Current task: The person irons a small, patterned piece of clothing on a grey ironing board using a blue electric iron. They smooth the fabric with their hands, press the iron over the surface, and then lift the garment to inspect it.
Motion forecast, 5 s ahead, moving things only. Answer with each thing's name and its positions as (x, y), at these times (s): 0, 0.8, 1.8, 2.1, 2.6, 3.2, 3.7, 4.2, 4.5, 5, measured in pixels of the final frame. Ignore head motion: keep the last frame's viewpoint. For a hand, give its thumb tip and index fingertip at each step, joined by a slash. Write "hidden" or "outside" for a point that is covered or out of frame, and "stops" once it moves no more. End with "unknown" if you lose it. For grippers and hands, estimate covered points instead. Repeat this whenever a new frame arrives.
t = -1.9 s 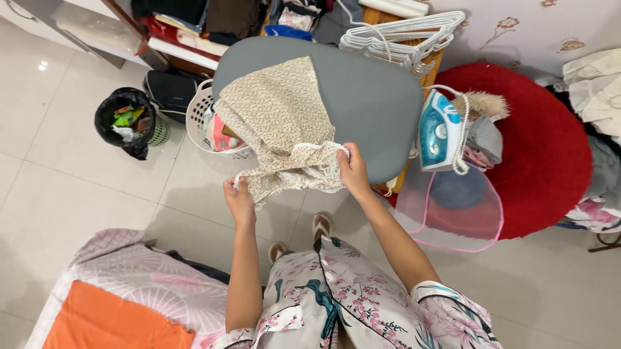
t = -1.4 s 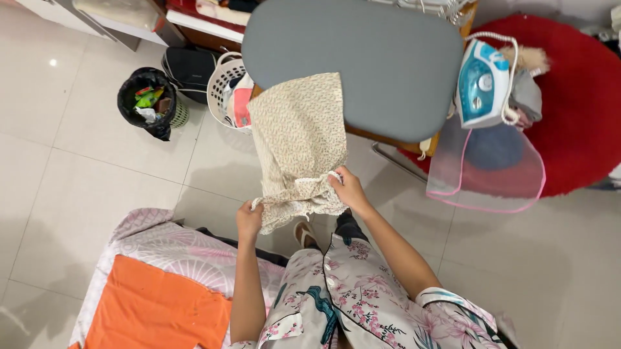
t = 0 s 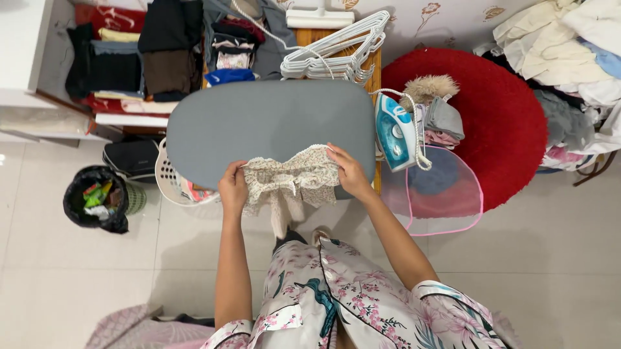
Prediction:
cream floral garment with lace collar: (291, 184) (291, 183) (284, 177) (285, 176) (287, 173) (281, 173) (277, 178) (271, 181) (272, 174) (279, 175)
left hand: (240, 168)/(244, 163) (274, 149)/(261, 157) (254, 144)/(252, 144) (254, 141)/(248, 137) (267, 144)/(265, 142) (268, 162)/(265, 160) (233, 184)/(225, 192) (228, 197)/(230, 202) (219, 178)/(217, 180) (222, 170)/(214, 161)
right hand: (343, 168)/(327, 150) (314, 146)/(328, 144) (306, 135)/(308, 133) (304, 138)/(311, 133) (319, 138)/(322, 130) (299, 151)/(296, 146) (318, 163)/(330, 147) (317, 178)/(318, 177) (332, 167)/(335, 164) (339, 175)/(347, 164)

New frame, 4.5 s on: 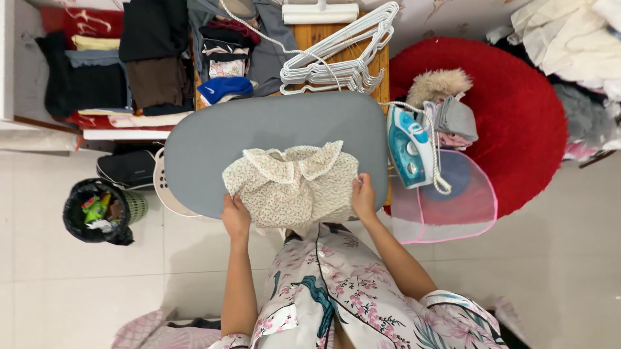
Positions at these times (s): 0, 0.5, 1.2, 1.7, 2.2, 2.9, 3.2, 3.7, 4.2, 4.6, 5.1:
cream floral garment with lace collar: (291, 189) (299, 192) (296, 200) (298, 200) (293, 202) (295, 198) (290, 196) (279, 201) (262, 198) (158, 180) (176, 179)
left hand: (237, 195)/(234, 196) (240, 189)/(231, 179) (312, 176)/(311, 164) (303, 166)/(298, 166) (301, 163)/(297, 163) (299, 164)/(297, 161) (286, 163)/(283, 157) (277, 172)/(271, 170) (227, 178)/(226, 180) (90, 176)/(93, 190) (121, 162)/(120, 173)
right hand: (354, 180)/(358, 177) (363, 190)/(372, 178) (335, 159)/(337, 156) (320, 179)/(331, 151) (329, 181)/(336, 170) (317, 172)/(328, 143) (314, 169)/(318, 141) (298, 163)/(296, 158) (265, 157)/(262, 146) (187, 169)/(176, 142) (213, 164)/(197, 139)

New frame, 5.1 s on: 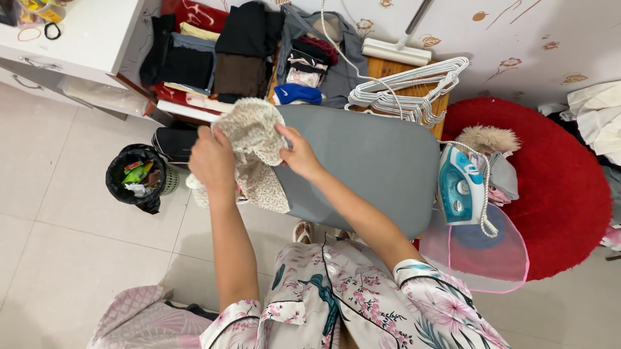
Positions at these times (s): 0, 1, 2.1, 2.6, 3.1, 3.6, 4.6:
cream floral garment with lace collar: (250, 155) (176, 157) (284, 168) (291, 165) (293, 164) (295, 165) (300, 160)
left hand: (215, 127)/(210, 138) (193, 158)/(193, 168) (334, 148)/(329, 150) (344, 143)/(340, 143) (350, 137)/(344, 137) (360, 140)/(356, 134) (375, 164)/(375, 157)
right hand: (282, 151)/(275, 125) (265, 148)/(254, 122) (362, 186)/(366, 171) (366, 153)/(373, 144) (372, 163)/(376, 163) (377, 166)/(374, 158) (453, 180)/(472, 173)

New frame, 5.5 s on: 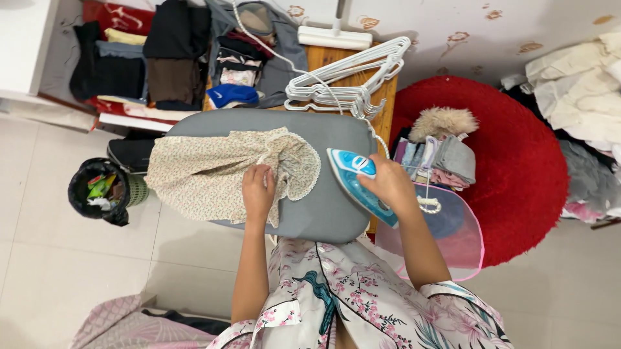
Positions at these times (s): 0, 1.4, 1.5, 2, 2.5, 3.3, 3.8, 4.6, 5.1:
blue and white electric iron: (364, 184) (332, 197) (333, 198) (331, 196) (331, 196) (327, 195) (332, 193) stops
left hand: (270, 172)/(268, 168) (281, 201)/(271, 192) (272, 200)/(266, 192) (264, 196)/(260, 189) (264, 197)/(260, 189) (264, 196)/(258, 188) (265, 196)/(260, 187) stops
right hand: (359, 177)/(372, 159) (318, 204)/(326, 188) (320, 205)/(328, 190) (316, 206)/(323, 191) (319, 211)/(322, 192) (316, 210)/(317, 193) (321, 205)/(323, 187) (321, 200)/(324, 184) (324, 198)/(329, 182)

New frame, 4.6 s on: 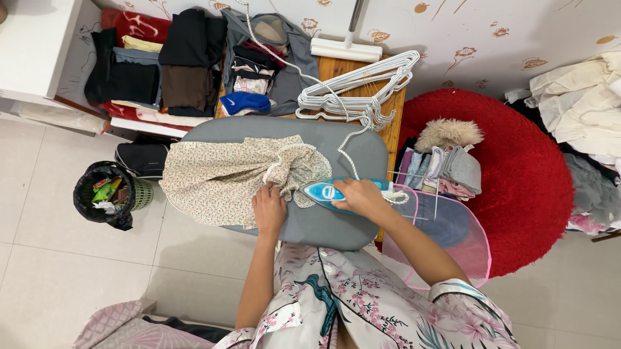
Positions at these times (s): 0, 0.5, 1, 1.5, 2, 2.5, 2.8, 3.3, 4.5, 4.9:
blue and white electric iron: (344, 194) (347, 194) (354, 194) (354, 193) (360, 188) (354, 181) (361, 181) (373, 181) (362, 150) (372, 154)
left hand: (280, 197)/(277, 189) (281, 197)/(276, 189) (283, 196)/(279, 188) (284, 195)/(280, 187) (284, 195)/(280, 187) (275, 174)/(271, 169) (283, 154)/(275, 149) (291, 150)/(287, 147) (290, 153)/(285, 153) (295, 177)/(280, 182)
right hand: (334, 204)/(338, 188) (338, 202)/(343, 186) (345, 198)/(352, 184) (346, 197)/(352, 181) (351, 192)/(358, 177) (344, 188)/(351, 172) (353, 190)/(356, 174) (365, 193)/(369, 177) (358, 166)/(353, 149) (371, 164)/(372, 146)

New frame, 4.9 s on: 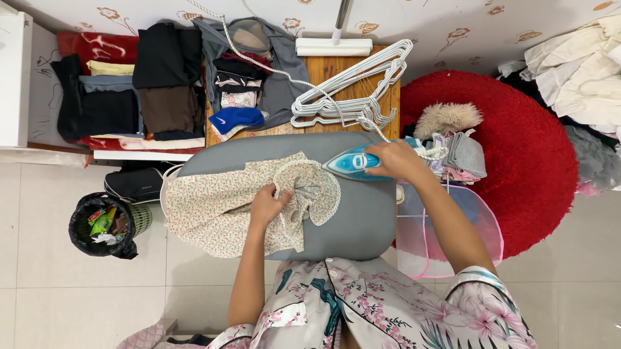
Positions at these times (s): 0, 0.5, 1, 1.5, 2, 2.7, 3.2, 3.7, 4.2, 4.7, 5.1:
cream floral garment with lace collar: (244, 204) (242, 202) (243, 205) (240, 202) (239, 200) (230, 205) (220, 230) (217, 335) (263, 259) (277, 227) (280, 217)
blue and white electric iron: (369, 162) (375, 169) (370, 177) (360, 177) (357, 177) (342, 179) (315, 198) (317, 201) (340, 192) (365, 185) (371, 182)
left hand: (291, 193)/(277, 198) (338, 205)/(329, 192) (321, 223)/(322, 218) (268, 211)/(267, 221) (285, 212)/(285, 218) (220, 226)/(219, 223) (180, 284)/(176, 281) (178, 320)/(174, 313) (240, 221)/(241, 213) (273, 175)/(274, 167) (264, 168)/(263, 153)
right hand: (368, 173)/(367, 154) (375, 174)/(382, 153) (369, 183)/(374, 164) (360, 185)/(364, 164) (356, 185)/(361, 164) (339, 183)/(345, 155) (315, 201)/(317, 175) (315, 203)/(317, 180) (342, 195)/(349, 173) (366, 192)/(377, 172) (373, 188)/(383, 167)

